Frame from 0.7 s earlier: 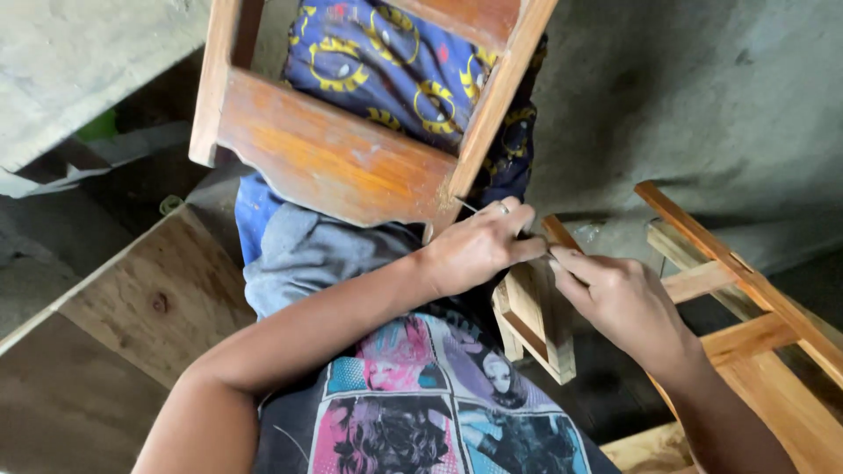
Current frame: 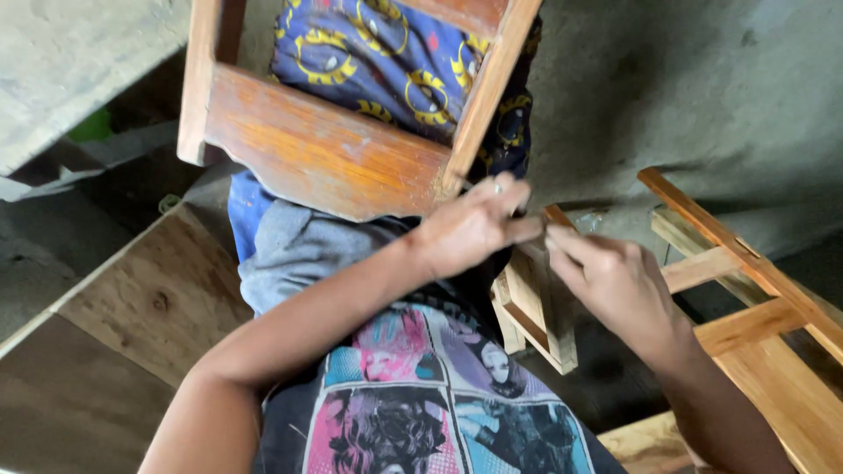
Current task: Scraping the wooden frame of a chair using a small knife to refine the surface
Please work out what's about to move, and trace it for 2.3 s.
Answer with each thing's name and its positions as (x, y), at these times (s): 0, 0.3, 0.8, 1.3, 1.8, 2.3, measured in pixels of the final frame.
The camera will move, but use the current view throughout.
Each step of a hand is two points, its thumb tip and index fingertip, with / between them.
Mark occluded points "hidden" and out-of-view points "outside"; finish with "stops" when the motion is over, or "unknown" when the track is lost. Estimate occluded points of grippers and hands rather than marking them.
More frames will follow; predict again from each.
small knife: (516, 215) (519, 217) (518, 225) (521, 214) (518, 227) (517, 233)
right hand: (551, 254)/(551, 247) (553, 259)/(552, 255) (561, 262)/(556, 258) (568, 258)/(558, 244) (556, 265)/(557, 267) (557, 270)/(557, 269)

